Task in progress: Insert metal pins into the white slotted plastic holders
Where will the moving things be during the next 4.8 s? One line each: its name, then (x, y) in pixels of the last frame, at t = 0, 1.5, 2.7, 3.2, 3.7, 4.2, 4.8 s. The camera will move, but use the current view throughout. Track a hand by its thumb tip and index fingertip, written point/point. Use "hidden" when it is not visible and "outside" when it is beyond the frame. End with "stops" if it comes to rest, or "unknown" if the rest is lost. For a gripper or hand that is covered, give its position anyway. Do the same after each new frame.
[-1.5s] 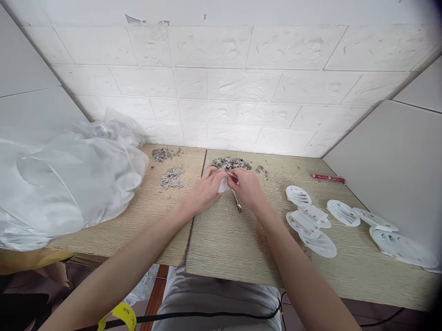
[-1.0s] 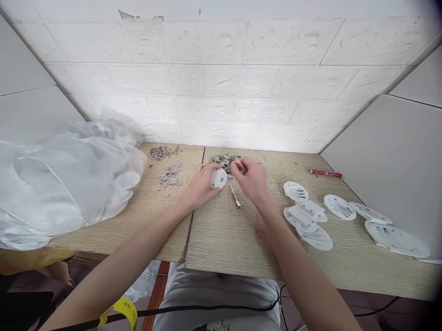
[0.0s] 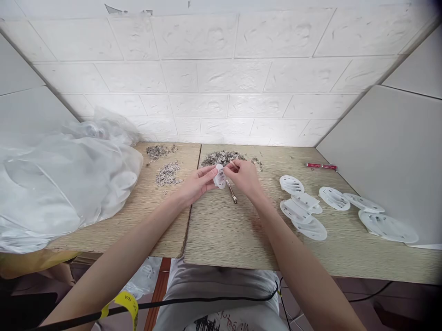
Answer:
white slotted plastic holder: (220, 177) (218, 175) (213, 173) (211, 174) stops
thin metal tool: (231, 191) (231, 191) (233, 191) (225, 172) stops
left hand: (218, 169)/(223, 168) (214, 167)/(221, 169) (211, 162)/(216, 168) (208, 160)/(214, 167) stops
right hand: (227, 170)/(228, 174) (225, 170)/(229, 179) (230, 186)/(232, 190) (226, 171)/(228, 176) (223, 170)/(223, 182) stops

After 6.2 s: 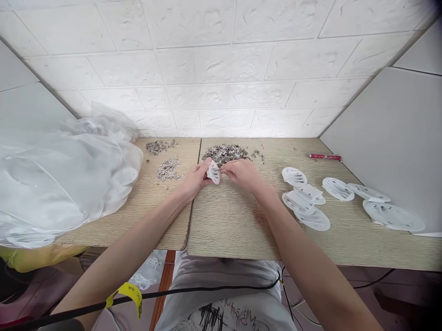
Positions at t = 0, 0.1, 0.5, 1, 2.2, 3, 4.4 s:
white slotted plastic holder: (213, 172) (213, 172) (215, 173) (214, 166) (212, 165) (214, 166) (206, 210)
left hand: (213, 157)/(218, 169) (214, 157)/(218, 170) (215, 158)/(218, 173) (209, 156)/(215, 160) (208, 166)/(210, 166) (208, 166)/(209, 165) (206, 203)/(211, 203)
right hand: (225, 170)/(222, 176) (225, 170)/(223, 176) (223, 171)/(222, 177) (228, 170)/(226, 175) (217, 167)/(217, 170) (209, 171)/(211, 164) (227, 158)/(222, 159)

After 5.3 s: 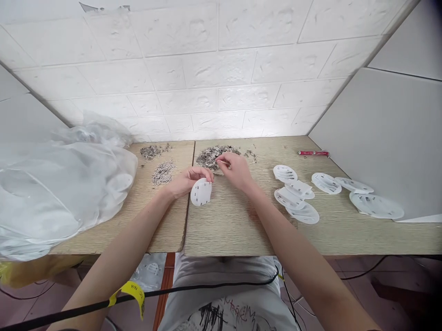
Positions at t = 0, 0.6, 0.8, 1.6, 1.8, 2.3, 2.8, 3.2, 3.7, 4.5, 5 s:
white slotted plastic holder: (201, 191) (205, 175) (205, 175) (208, 174) (212, 168) (206, 169) (206, 171) (208, 173) stops
left hand: (210, 185)/(209, 183) (206, 169)/(202, 169) (205, 167)/(202, 165) (204, 163)/(205, 165) (205, 164)/(210, 160) (203, 160)/(209, 163) (205, 161)/(210, 168) (208, 162)/(213, 169) (209, 163)/(212, 170) (208, 161)/(211, 166) (210, 165)/(212, 169)
right hand: (220, 161)/(215, 163) (211, 160)/(210, 165) (209, 165)/(208, 166) (213, 165)/(210, 167) (216, 160)/(213, 162) (216, 165)/(214, 170) (215, 168)/(211, 169) (216, 170)/(211, 173) (214, 171)/(212, 175) (217, 169)/(213, 170) (217, 169)/(214, 175)

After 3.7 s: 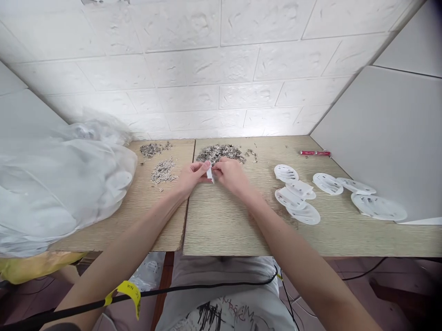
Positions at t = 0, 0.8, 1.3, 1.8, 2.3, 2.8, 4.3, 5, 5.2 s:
white slotted plastic holder: (209, 172) (210, 169) (211, 172) (211, 168) (211, 168) (208, 164) (201, 167) (302, 176) (356, 181)
left hand: (210, 161)/(213, 169) (209, 160)/(212, 165) (211, 163)/(212, 168) (207, 160)/(211, 163) (209, 161)/(212, 163) (202, 155)/(209, 158) (202, 160)/(202, 161) (204, 162)/(207, 166) (206, 164)/(209, 168)
right hand: (215, 169)/(213, 174) (218, 167)/(213, 169) (217, 168)/(214, 173) (217, 166)/(213, 167) (217, 167)/(213, 171) (215, 164)/(213, 164) (201, 177)/(198, 177) unknown

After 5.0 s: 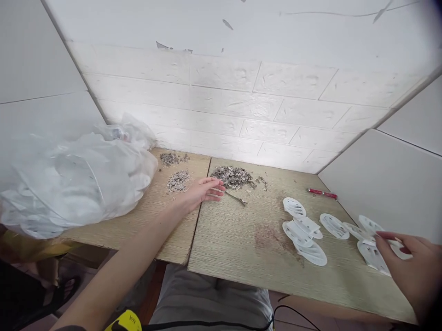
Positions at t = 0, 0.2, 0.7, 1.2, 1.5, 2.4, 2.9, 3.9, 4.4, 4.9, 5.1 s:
white slotted plastic holder: (315, 214) (364, 229) stops
white slotted plastic holder: (307, 227) (307, 227) (307, 227) (276, 225) (268, 220) (265, 211) (218, 184) (221, 189) stops
white slotted plastic holder: (296, 234) (296, 234) (296, 234) (267, 232) (261, 233) (268, 211) stops
white slotted plastic holder: (312, 253) (312, 253) (312, 253) (278, 251) (275, 249) (292, 246) stops

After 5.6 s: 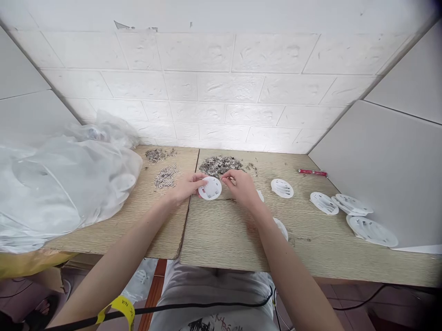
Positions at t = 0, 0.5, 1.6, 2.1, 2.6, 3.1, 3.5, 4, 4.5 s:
small metal pin: (221, 178) (215, 179) (218, 177) (214, 179) (212, 179) (213, 181) (212, 179) (220, 175) (216, 179)
right hand: (224, 179)/(220, 181) (219, 181)/(212, 178) (218, 176)/(219, 177) (212, 178)/(213, 179) (212, 180)/(212, 180) (213, 182)/(213, 184) (211, 181)/(213, 182) (221, 174)/(220, 174) (219, 179)/(216, 180)

